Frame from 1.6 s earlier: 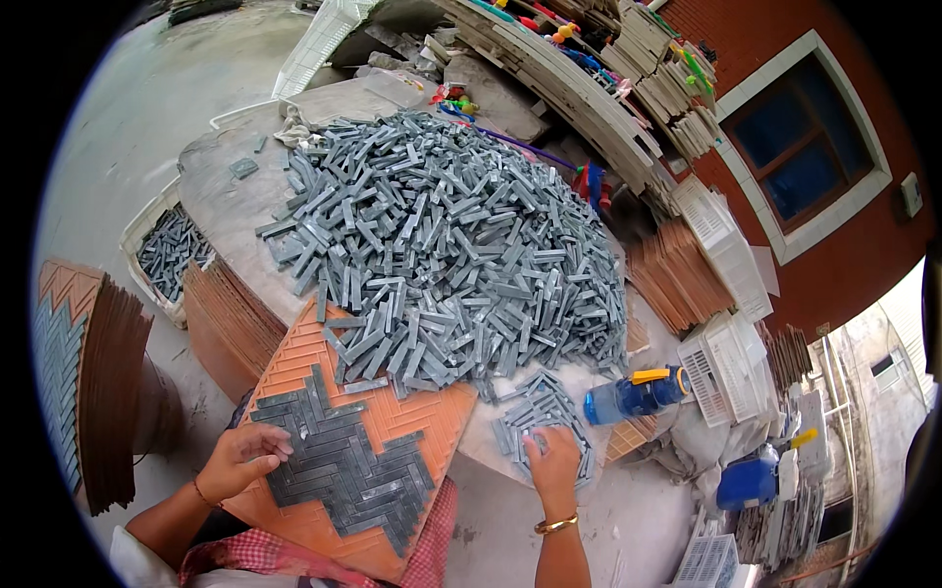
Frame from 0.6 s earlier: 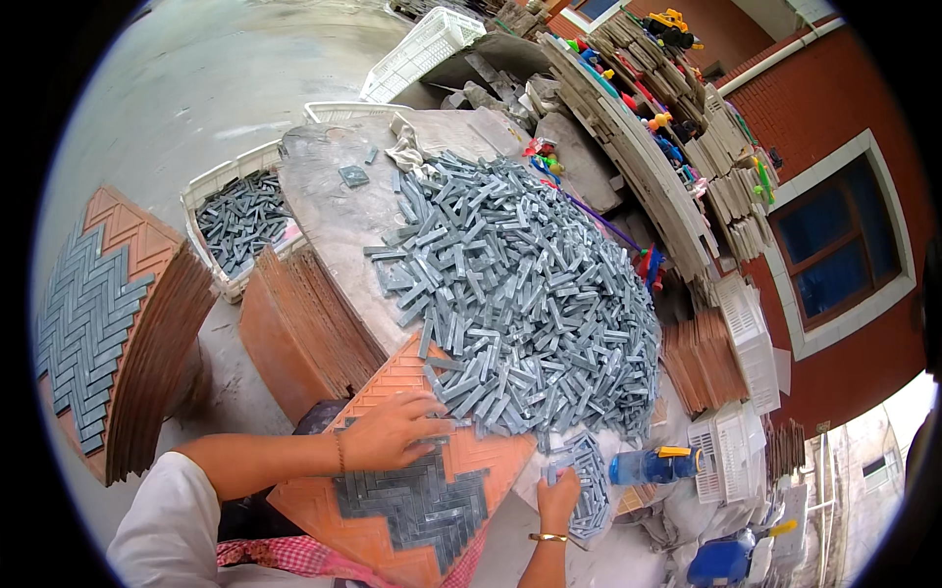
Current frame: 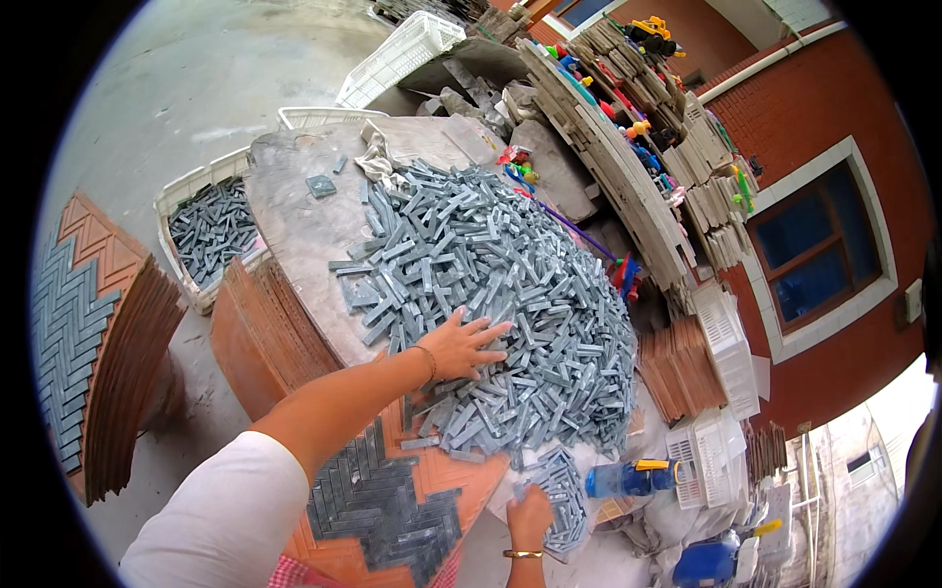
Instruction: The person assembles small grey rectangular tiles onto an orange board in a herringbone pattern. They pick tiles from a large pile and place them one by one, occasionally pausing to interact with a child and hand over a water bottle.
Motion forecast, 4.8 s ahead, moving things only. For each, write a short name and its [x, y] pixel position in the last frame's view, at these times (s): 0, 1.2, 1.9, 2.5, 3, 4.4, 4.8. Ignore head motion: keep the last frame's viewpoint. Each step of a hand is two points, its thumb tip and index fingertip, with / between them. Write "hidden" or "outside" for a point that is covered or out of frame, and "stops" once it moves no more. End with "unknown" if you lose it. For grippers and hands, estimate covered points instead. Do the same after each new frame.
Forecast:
grey rectangular tile: hidden [495, 452] [483, 488] [454, 499] [455, 498] hidden hidden
left hand: [477, 379]/[505, 355] [264, 432]/[271, 411] [264, 441]/[273, 422] [266, 439]/[274, 423] [268, 442]/[276, 425] [260, 440]/[269, 425] [260, 441]/[268, 426]
right hand: [515, 499]/[527, 492] [487, 448]/[497, 447] [480, 497]/[482, 489] [457, 513]/[463, 503] [461, 500]/[463, 496] [473, 496]/[474, 491] [469, 495]/[475, 490]

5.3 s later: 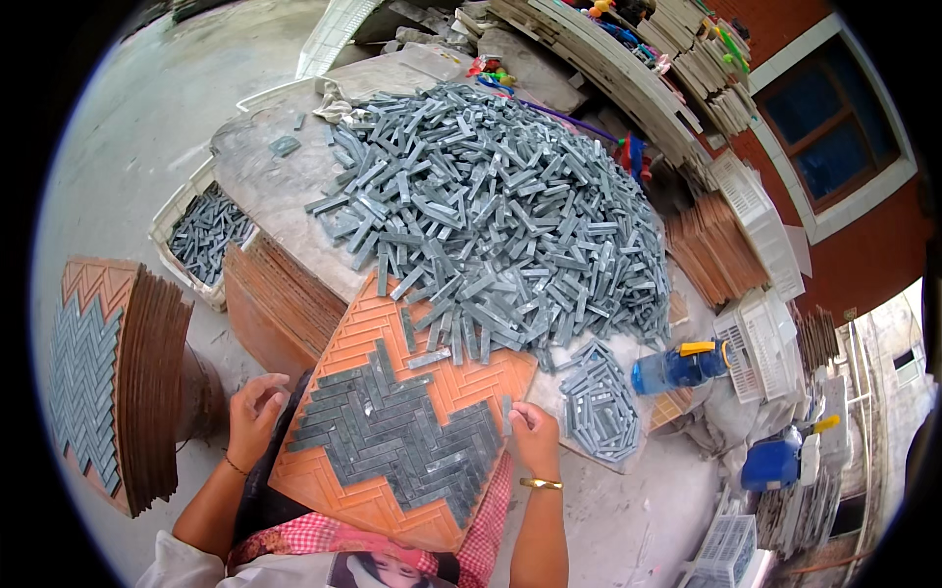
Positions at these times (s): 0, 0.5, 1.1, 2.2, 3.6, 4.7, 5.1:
grey rectangular tile: [508, 413] [430, 432] hidden hidden hidden hidden hidden
left hand: [277, 399]/[282, 383] [391, 454]/[396, 427] [208, 254]/[222, 250] [257, 390]/[262, 384] [299, 410]/[295, 380] [447, 429]/[455, 421] [445, 432]/[455, 424]
right hand: [511, 413]/[512, 404] [436, 434]/[443, 409] [506, 384]/[512, 371] [511, 422]/[513, 421] [495, 454]/[507, 440] [498, 418]/[502, 414] [497, 415]/[501, 410]

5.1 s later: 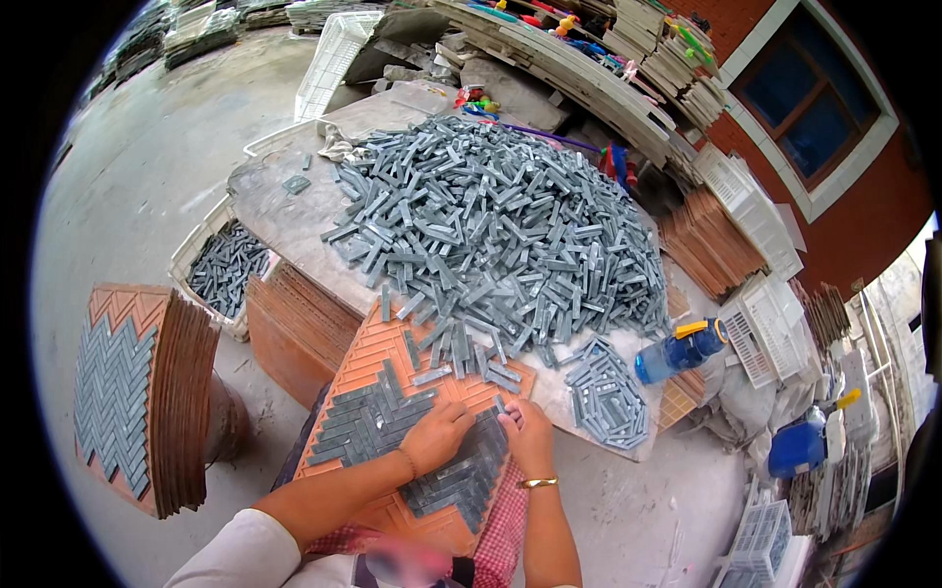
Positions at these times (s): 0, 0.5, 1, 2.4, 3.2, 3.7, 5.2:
left hand: [461, 431]/[470, 422] [461, 431]/[471, 422] [461, 430]/[472, 422] [465, 432]/[473, 424] [400, 421]/[405, 416] [420, 434]/[427, 428] [426, 440]/[431, 431]
right hand: [510, 413]/[513, 408] [512, 411]/[513, 406] [512, 388]/[518, 375] [525, 392]/[527, 378] [461, 425]/[461, 418] [464, 386]/[470, 378] [468, 372]/[479, 371]

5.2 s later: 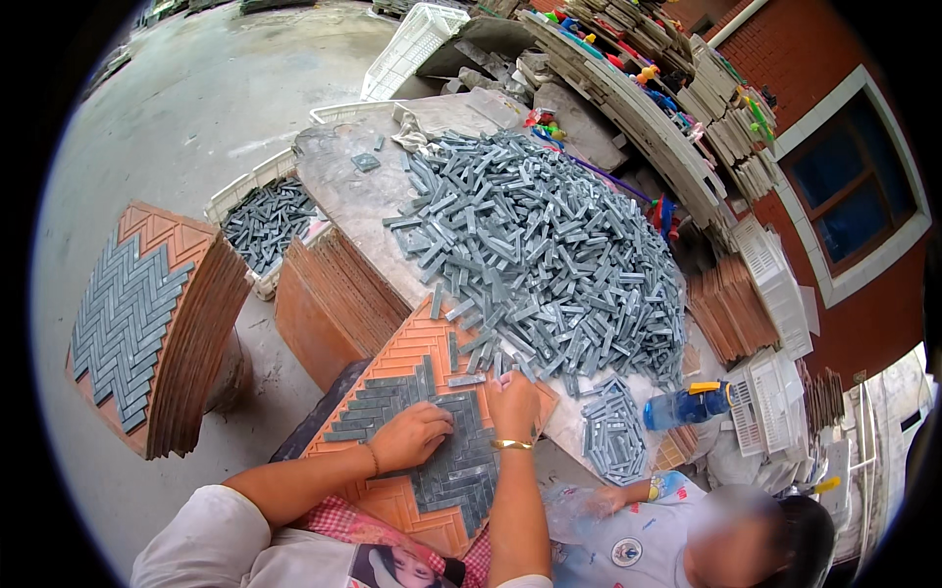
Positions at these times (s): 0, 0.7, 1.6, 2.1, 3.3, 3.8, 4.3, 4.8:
grey rectangular tile: hidden hidden [508, 384] [501, 420] hidden hidden hidden hidden
left hand: [441, 440]/[448, 432] [441, 442]/[446, 435] [476, 397]/[477, 387] [444, 407]/[456, 397] [444, 415]/[453, 405] stops
right hand: [491, 384]/[501, 385] [482, 411]/[491, 410] [504, 391]/[518, 387] [509, 427]/[512, 419] [518, 397]/[520, 387] [519, 407]/[510, 400] [516, 396]/[518, 392] [501, 381]/[511, 376]

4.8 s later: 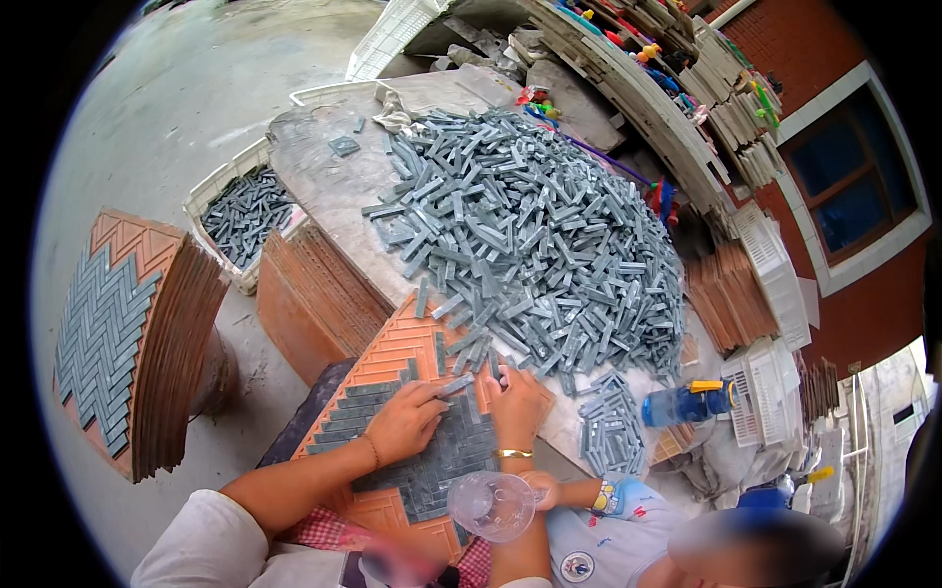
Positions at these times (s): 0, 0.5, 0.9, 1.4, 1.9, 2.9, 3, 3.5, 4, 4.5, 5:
grey rectangular tile: hidden [519, 372] [519, 372] [524, 378] [510, 404] [511, 404] [511, 404] hidden hidden hidden hidden
left hand: [436, 419]/[444, 409] [441, 420]/[447, 411] [441, 420]/[446, 410] [440, 421]/[446, 411] [439, 422]/[446, 411] [439, 421]/[445, 411] [439, 418]/[446, 409] [439, 421]/[447, 411] [470, 437]/[486, 405] [459, 439]/[474, 401] [456, 443]/[471, 402]
right hand: [496, 380]/[507, 375] [484, 406]/[496, 405] [484, 398]/[494, 395] [522, 393]/[532, 383] [530, 409]/[529, 393] [539, 397]/[537, 397] [532, 395]/[532, 396] [521, 402]/[528, 402] [511, 393]/[527, 391] [615, 411]/[622, 410] [671, 398]/[699, 414]

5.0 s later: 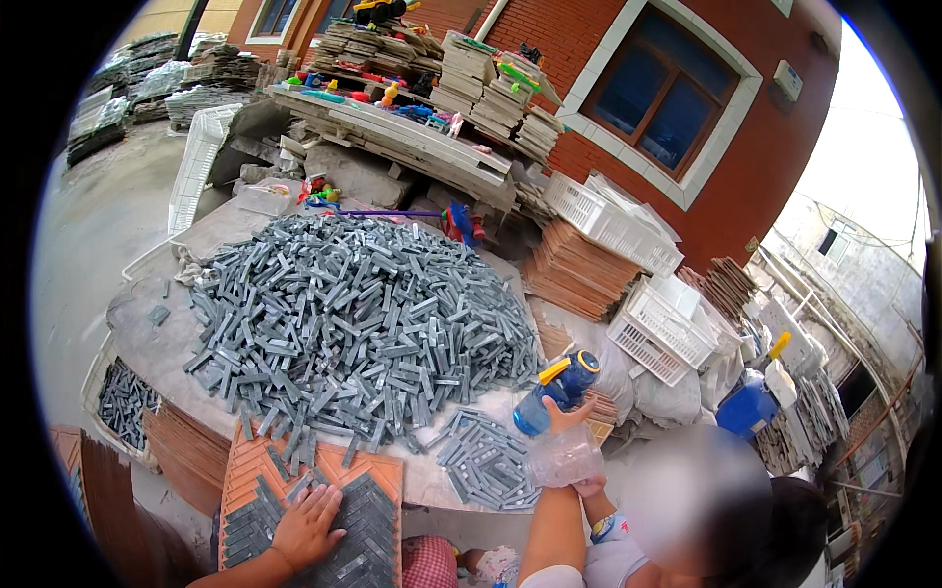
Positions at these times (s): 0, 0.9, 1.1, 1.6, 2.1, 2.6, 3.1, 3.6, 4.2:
blue water bottle: [548, 403] [345, 543] [349, 563] [366, 581] outside outside outside outside outside
blue bottle lid with yellow strap and straw: [580, 369] [325, 497] [334, 501] [402, 587] outside [423, 581] [427, 580] outside outside
left hand: [344, 536]/[336, 496] [372, 574]/[312, 496] outside/[324, 509] outside/[351, 535] outside/[381, 577] outside/[354, 552] outside/[357, 554] outside/[356, 557] outside/[374, 567]
right hand: [542, 398]/[585, 393] [348, 573]/[401, 528] [393, 576]/[415, 528] [370, 587]/[425, 528] outside/[439, 548] outside/[451, 548] outside/[446, 545] outside/[434, 550] outside/[469, 554]

